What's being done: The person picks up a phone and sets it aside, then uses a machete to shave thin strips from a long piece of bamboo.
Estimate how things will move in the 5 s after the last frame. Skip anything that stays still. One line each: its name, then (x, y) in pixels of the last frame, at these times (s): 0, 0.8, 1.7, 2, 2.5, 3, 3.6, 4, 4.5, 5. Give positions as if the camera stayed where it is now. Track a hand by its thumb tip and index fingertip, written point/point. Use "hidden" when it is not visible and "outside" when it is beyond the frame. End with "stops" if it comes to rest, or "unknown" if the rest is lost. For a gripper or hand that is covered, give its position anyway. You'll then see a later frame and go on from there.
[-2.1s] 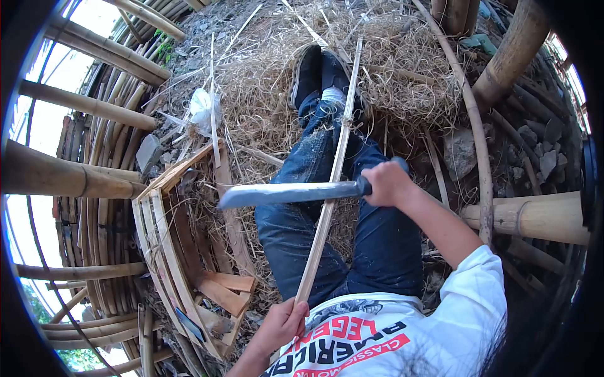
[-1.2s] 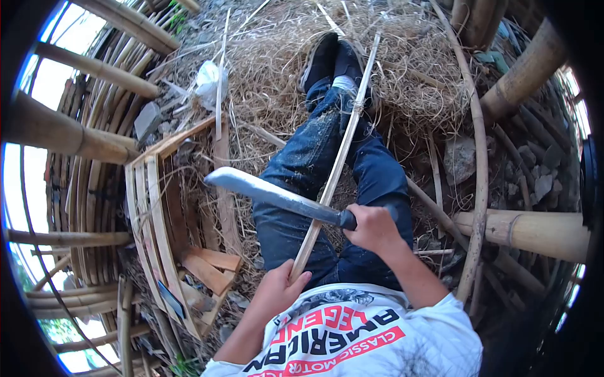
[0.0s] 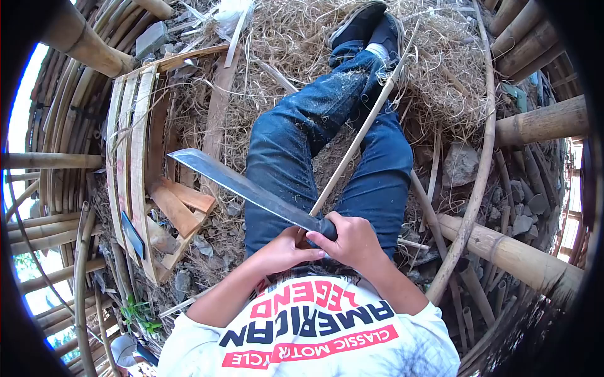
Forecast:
machete with dark handle: (262, 198) (276, 202) (318, 157) (318, 153) (345, 125) (368, 123) (297, 202) (276, 222) (281, 225) (282, 228)
long bamboo strip: (361, 137) (363, 145) (358, 154) (359, 156) (353, 164) (351, 161) (349, 168) (342, 181) (336, 191) (333, 194)
left hand: (324, 252)/(319, 228) (330, 262)/(329, 240) (329, 265)/(316, 251) (329, 267)/(315, 253) (322, 276)/(307, 261) (318, 274)/(301, 261) (321, 263)/(307, 253) (322, 267)/(313, 247) (324, 270)/(315, 249) (319, 273)/(315, 250)
right hand: (308, 234)/(331, 227) (315, 234)/(345, 231) (353, 191)/(379, 197) (354, 188)/(381, 193) (370, 161)/(393, 170) (377, 173)/(392, 170) (349, 233)/(360, 228) (331, 256)/(345, 248) (335, 255)/(346, 247) (337, 250)/(345, 241)

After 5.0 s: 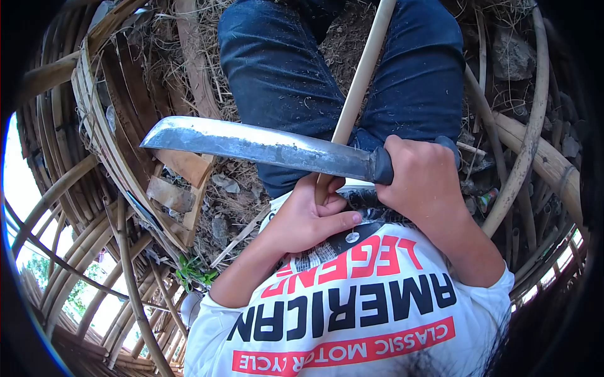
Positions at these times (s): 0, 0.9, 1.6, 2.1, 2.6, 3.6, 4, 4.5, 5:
machete with dark handle: (293, 152) (298, 140) (327, 77) (306, 112) (302, 138) (307, 120) (310, 121) (327, 95) (344, 66)
long bamboo strip: (360, 85) (356, 102) (344, 114) (360, 90) (363, 56) (360, 62) (361, 65) (360, 64) (352, 86)
left hand: (359, 216)/(348, 178) (360, 215)/(340, 195) (351, 219)/(330, 198) (362, 208)/(337, 194) (354, 207)/(334, 189) (350, 213)/(326, 194) (349, 216)/(328, 195) (349, 212)/(325, 197) (343, 214)/(324, 199)
right hand: (382, 173)/(392, 157) (392, 166)/(406, 151) (426, 132)/(437, 123) (405, 166)/(418, 154) (388, 161)/(405, 144) (403, 146)/(417, 131) (410, 145)/(423, 135) (425, 134)/(436, 125) (445, 117)/(455, 108)

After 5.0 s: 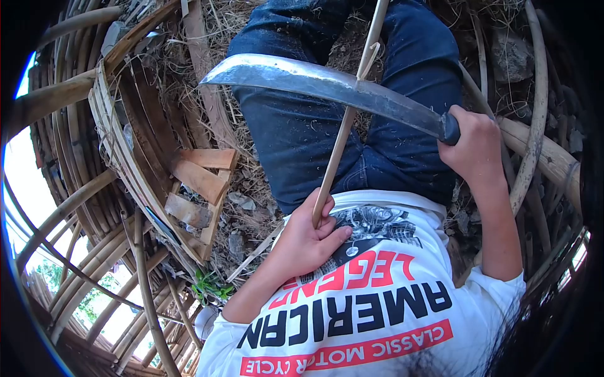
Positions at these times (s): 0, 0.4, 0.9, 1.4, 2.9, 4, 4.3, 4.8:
machete with dark handle: (344, 89) (311, 96) (327, 69) (366, 29) outside outside (317, 51) (358, 6)
long bamboo strip: (351, 108) (357, 80) (355, 95) (354, 85) (363, 59) (359, 21) (361, 15) (355, 27)
left hand: (348, 228)/(329, 214) (350, 223)/(334, 205) (347, 227)/(327, 212) (339, 236)/(324, 216) (315, 240)/(301, 230) (301, 203)/(304, 218) (298, 201)/(305, 215) (303, 189)/(303, 203)
right hand: (443, 129)/(451, 120) (403, 122)/(413, 109) (421, 99)/(434, 93) (449, 77)/(457, 73) (452, 26)/(463, 28) (438, 7)/(446, 3) (409, 55)/(417, 44) (424, 55)/(435, 49)

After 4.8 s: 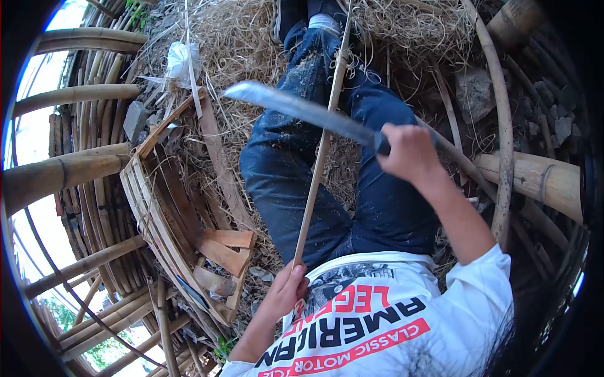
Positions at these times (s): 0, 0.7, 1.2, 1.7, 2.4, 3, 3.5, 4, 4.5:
machete with dark handle: (326, 119) (282, 267) (284, 260) (293, 258) (294, 256) (314, 214) (312, 215) (340, 144) (345, 103)
long bamboo strip: (327, 137) (337, 151) (339, 164) (349, 155) (346, 168) (345, 169) (342, 170) (342, 182) (335, 170)
left hand: (301, 263)/(304, 272) (337, 294)/(334, 280) (342, 291)/(339, 271) (341, 279)/(342, 271) (333, 269)/(336, 264) (330, 271)/(326, 272) (328, 270)/(323, 271) (325, 277)/(320, 277) (317, 281)/(313, 281)
right hand: (381, 145)/(389, 137) (338, 276)/(344, 261) (342, 275)/(349, 264) (351, 271)/(357, 262) (358, 264)/(361, 255) (381, 221)/(389, 212) (386, 216)/(391, 209) (409, 175)/(418, 167) (414, 130)/(422, 126)

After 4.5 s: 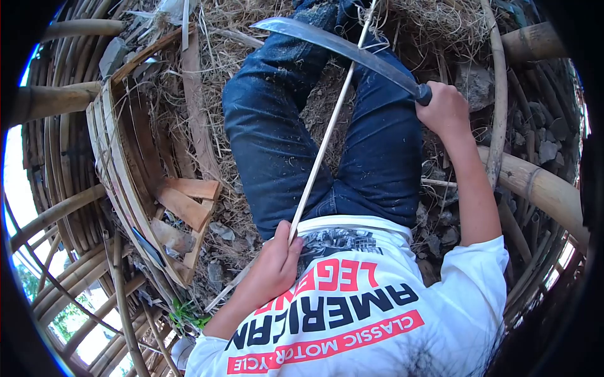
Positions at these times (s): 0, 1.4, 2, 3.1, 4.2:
machete with dark handle: (354, 52) (349, 26) (348, 47) (267, 210) (265, 213)
long bamboo strip: (336, 111) (333, 78) (336, 75) (344, 82) (339, 114)
left hand: (300, 236)/(293, 236) (272, 241)/(272, 246) (287, 221)/(283, 227) (324, 242)/(313, 214) (334, 248)/(327, 223)
right hand: (420, 95)/(427, 93) (408, 63)/(413, 60) (390, 107)/(398, 101) (320, 230)/(357, 208) (315, 238)/(354, 221)

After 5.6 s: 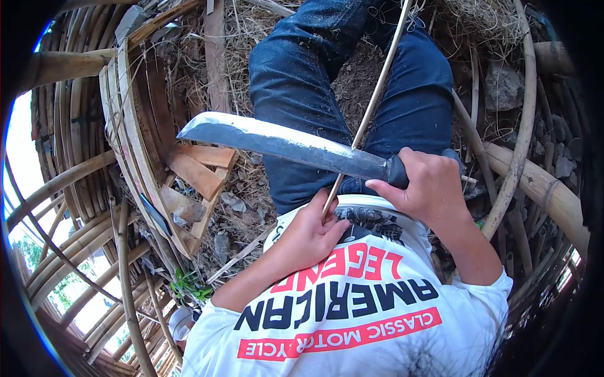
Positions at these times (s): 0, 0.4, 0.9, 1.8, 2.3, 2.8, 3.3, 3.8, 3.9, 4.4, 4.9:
machete with dark handle: (311, 151) (348, 82) (318, 123) (414, 43) (389, 23) (377, 4) (374, 19) (281, 168) (279, 177) (277, 188) (289, 201)
long bamboo strip: (374, 96) (363, 115) (371, 100) (367, 105) (360, 91) (369, 74) (373, 57) (380, 52) (380, 50) (385, 62) (387, 74)
left hand: (346, 222)/(339, 201) (339, 232)/(331, 215) (347, 227)/(333, 215) (338, 234)/(325, 222) (333, 233)/(319, 219) (322, 237)/(309, 225) (312, 202)/(298, 204) (309, 197)/(315, 208) (309, 196)/(316, 212) (313, 201)/(317, 226) (323, 209)/(329, 226)
right hand: (368, 182)/(410, 173) (404, 135)/(438, 141) (381, 172)/(415, 169) (439, 78)/(460, 97) (432, 72)/(455, 86) (441, 50)/(448, 49) (416, 82)/(428, 81) (364, 192)/(374, 178) (363, 198)/(373, 182) (361, 217)/(376, 200) (366, 219)/(380, 205)

